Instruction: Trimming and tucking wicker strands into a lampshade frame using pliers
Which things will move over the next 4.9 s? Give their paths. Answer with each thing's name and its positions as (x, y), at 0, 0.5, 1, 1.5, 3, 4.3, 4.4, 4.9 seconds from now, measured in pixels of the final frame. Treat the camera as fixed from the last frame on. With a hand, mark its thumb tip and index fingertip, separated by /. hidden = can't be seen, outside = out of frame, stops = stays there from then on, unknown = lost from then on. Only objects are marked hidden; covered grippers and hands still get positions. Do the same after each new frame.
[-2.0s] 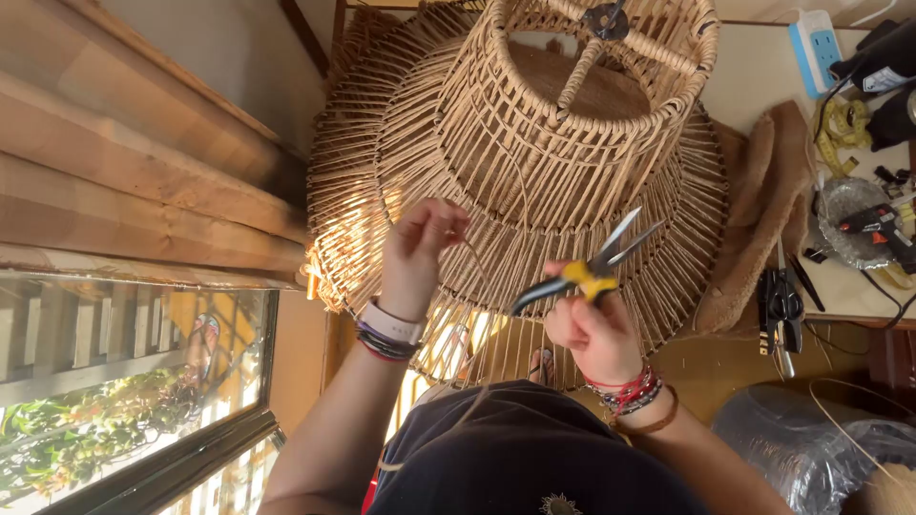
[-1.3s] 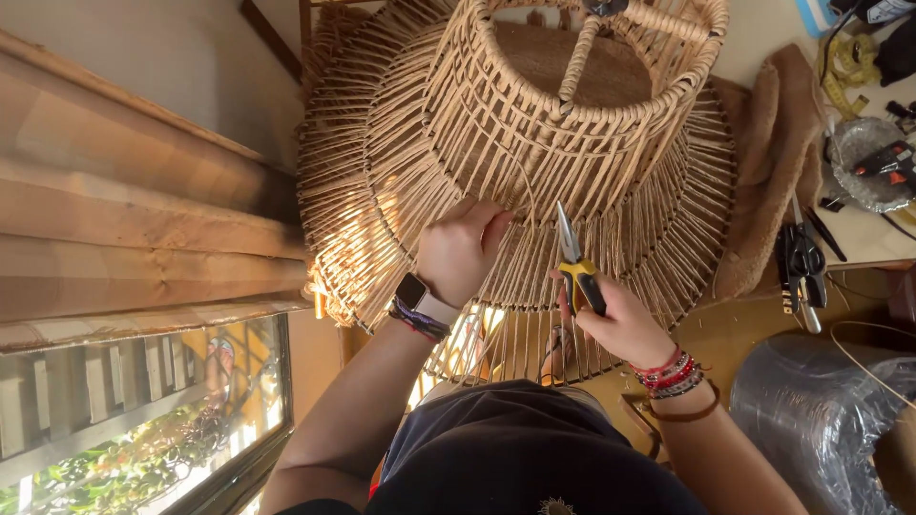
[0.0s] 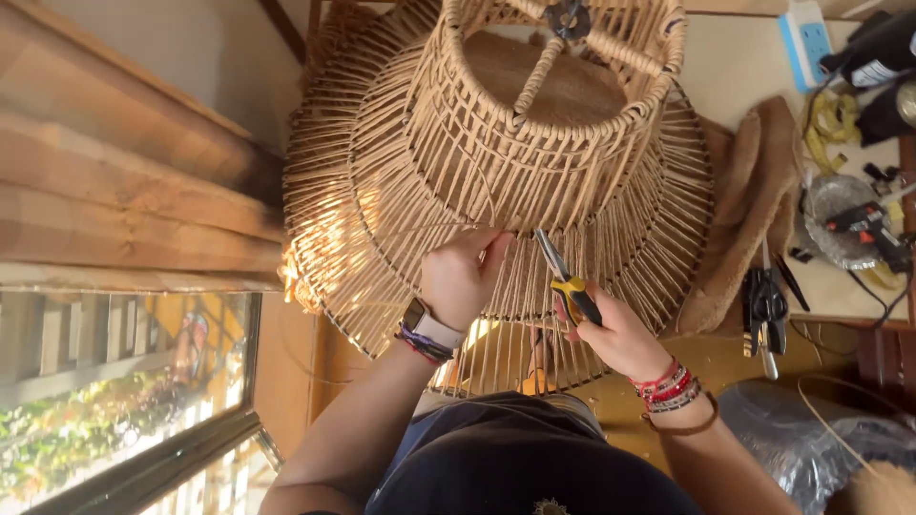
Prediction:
yellow and black needle-nose pliers: (565, 283) (590, 259) (601, 255) (687, 248) (645, 201) (529, 309) (535, 310) (485, 280)
long thin wicker strand: (490, 217) (508, 232) (523, 232) (593, 222) (599, 195) (624, 176) (682, 127) (684, 131)
left hand: (511, 240)/(506, 241) (527, 233)/(509, 230) (549, 236)/(543, 235) (598, 243)/(593, 222) (615, 201)/(609, 213) (532, 283)/(539, 290) (540, 283)/(548, 294) (504, 259)/(507, 256)
right hand: (577, 326)/(555, 296) (628, 284)/(613, 262) (635, 291)/(601, 274) (708, 268)/(699, 251) (687, 219)/(655, 209) (632, 181)/(638, 184) (738, 104)/(723, 113) (724, 117)/(720, 119)

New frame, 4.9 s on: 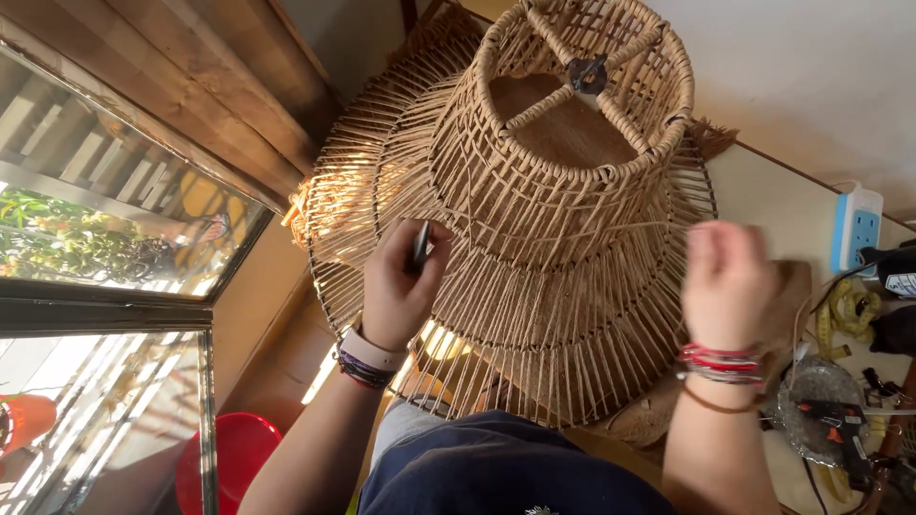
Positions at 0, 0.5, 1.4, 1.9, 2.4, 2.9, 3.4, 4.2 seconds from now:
yellow and black needle-nose pliers: (418, 253) (419, 248) (490, 200) (481, 191) (454, 246) (457, 219) (466, 246) (482, 237)
long thin wicker strand: (666, 225) (604, 235) (644, 220) (675, 217) (614, 225) (600, 249) (612, 245) (615, 235)
left hand: (443, 243)/(447, 243) (439, 238)/(452, 234) (485, 184)/(539, 148) (467, 200)/(540, 151) (476, 221)/(496, 208) (492, 210)/(502, 206) (505, 234)/(510, 228) (516, 229)/(510, 238)
right hand: (703, 226)/(702, 229) (624, 227)/(623, 235) (668, 217)/(657, 232) (706, 227)/(699, 230) (624, 223)/(636, 225) (610, 255)/(609, 250) (609, 256)/(618, 242) (621, 228)/(610, 256)

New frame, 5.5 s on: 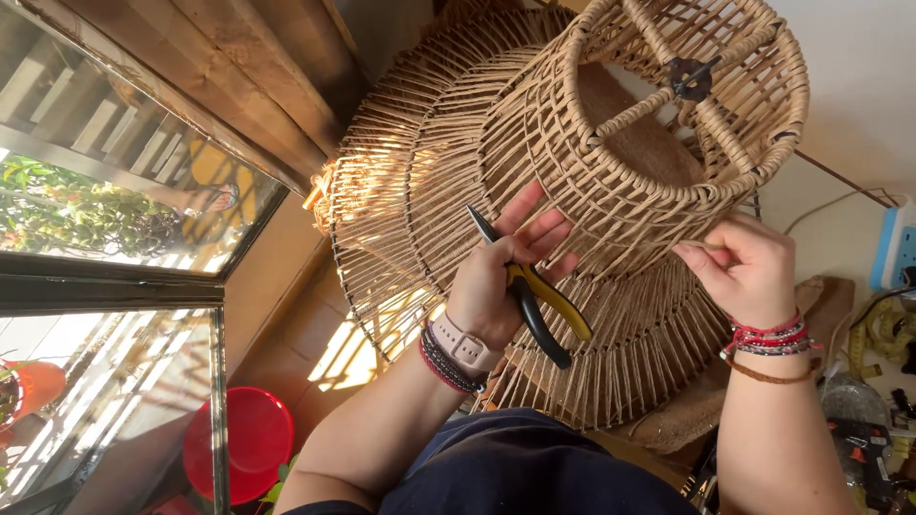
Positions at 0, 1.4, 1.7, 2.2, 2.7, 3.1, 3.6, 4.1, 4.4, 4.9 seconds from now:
yellow and black needle-nose pliers: (520, 272) (600, 300) (574, 310) (576, 311) (533, 315) (502, 301) (449, 131) (423, 132) (431, 241) (456, 320)
woven wicker lampshade: (565, 193) (574, 205) (577, 205) (576, 209) (579, 222) (554, 209) (556, 173) (553, 203) stops
long thin wicker strand: (694, 246) (809, 246) (836, 240) (828, 230) (884, 168) (884, 168) (884, 168) (884, 168) (549, 262) (532, 351)
left hand: (534, 254)/(542, 189) (614, 288)/(592, 224) (592, 296)/(586, 229) (587, 299)/(589, 222) (545, 308)/(542, 241) (518, 286)/(523, 224) (465, 126)/(499, 76) (438, 125)/(462, 100) (458, 228)/(512, 231) (477, 311)/(507, 297)
right hand: (676, 242)/(721, 269) (686, 233)/(722, 269) (684, 233)/(719, 267) (693, 234)/(687, 235) (710, 221)/(737, 156) (631, 185)/(667, 164) (585, 24)/(614, 70) (510, 197)/(540, 199) (556, 316)/(562, 301) (577, 386)/(586, 373)

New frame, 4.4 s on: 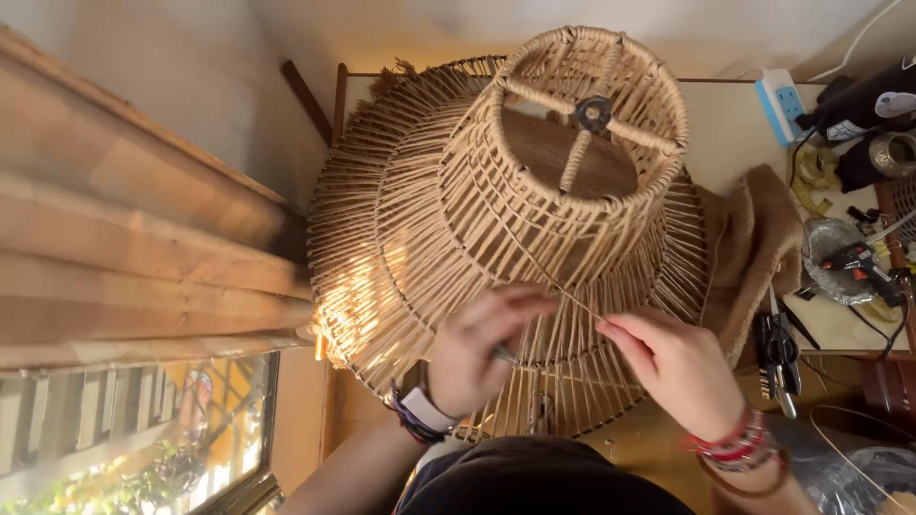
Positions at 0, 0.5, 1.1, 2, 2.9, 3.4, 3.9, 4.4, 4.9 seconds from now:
yellow and black needle-nose pliers: (494, 352) (540, 394) (438, 356) (483, 345) (524, 381) (521, 323) (527, 310) (571, 335) (567, 313)
long thin wicker strand: (572, 298) (612, 379) (528, 333) (519, 345) (519, 296) (470, 284) (437, 317) (489, 284) (497, 273)
left hand: (503, 326)/(555, 309) (551, 376)/(568, 351) (450, 365)/(448, 356) (516, 306)/(536, 310) (497, 287)/(515, 290) (481, 258)/(480, 264) (481, 256)/(486, 272) (525, 281)/(527, 279) (531, 271)/(517, 275)
right hand: (610, 339)/(605, 323) (664, 386)/(663, 370) (631, 337)/(630, 330) (515, 387)/(528, 362) (537, 422)/(515, 389) (523, 379)/(500, 339) (529, 351)/(518, 327) (575, 376)/(565, 340) (582, 353)/(573, 334)

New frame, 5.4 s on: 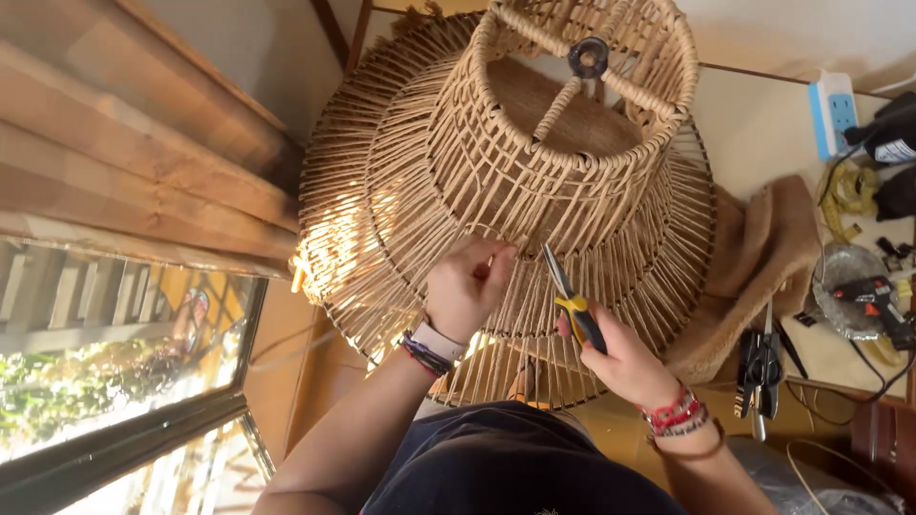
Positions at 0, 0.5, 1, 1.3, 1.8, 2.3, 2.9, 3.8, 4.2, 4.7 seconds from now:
yellow and black needle-nose pliers: (571, 302) (565, 282) (607, 289) (596, 280) (590, 277) (662, 285) (631, 266) (700, 310) (587, 314) (535, 314)
long thin wicker strand: (487, 237) (491, 231) (520, 245) (514, 241) (526, 237) (609, 244) (582, 237) (665, 214) (672, 219) (642, 202)
left hand: (511, 253)/(511, 253) (518, 247)/(516, 247) (556, 253)/(548, 255) (556, 252)/(550, 254) (556, 249)/(547, 255) (615, 260)/(603, 259) (588, 242)/(579, 250) (739, 317)/(727, 270) (601, 308)/(600, 322) (559, 314)/(551, 303)
right hand: (580, 351)/(559, 313) (582, 321)/(566, 305) (628, 329)/(604, 308) (614, 324)/(582, 283) (612, 318)/(583, 290) (686, 321)/(664, 305) (658, 305)/(615, 280) (674, 335)/(690, 275) (684, 254)/(695, 226) (661, 194)/(673, 196)

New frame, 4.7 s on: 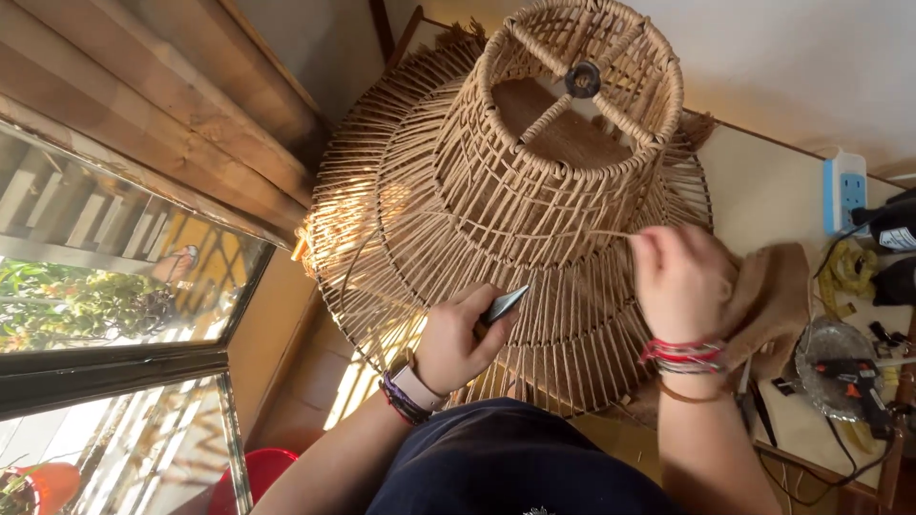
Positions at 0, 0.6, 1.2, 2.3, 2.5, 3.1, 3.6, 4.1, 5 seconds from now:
yellow and black needle-nose pliers: (491, 313) (492, 304) (489, 306) (431, 196) (429, 192) (438, 183) (447, 225) (438, 219) (454, 252)
woven wicker lampshade: (522, 217) (522, 217) (522, 217) (518, 209) (514, 209) (501, 206) (498, 202) (499, 199) (481, 204)
long thin wicker strand: (615, 233) (673, 227) (624, 248) (674, 259) (674, 256) (672, 241) (705, 273) (723, 279) (684, 252)
left hand: (512, 317)/(508, 306) (515, 310)/(511, 304) (511, 311)/(506, 304) (462, 202)/(464, 201) (459, 202)/(465, 198) (446, 209)/(453, 199) (471, 234)/(482, 219) (440, 207)/(480, 179) (462, 235)/(477, 188)
right hand: (633, 229)/(646, 234) (728, 227)/(717, 238) (591, 237)/(598, 243) (542, 250)/(543, 247) (532, 245)/(536, 241) (540, 250)/(538, 250) (576, 255)/(602, 235) (619, 240)/(621, 243) (607, 230)/(622, 248)

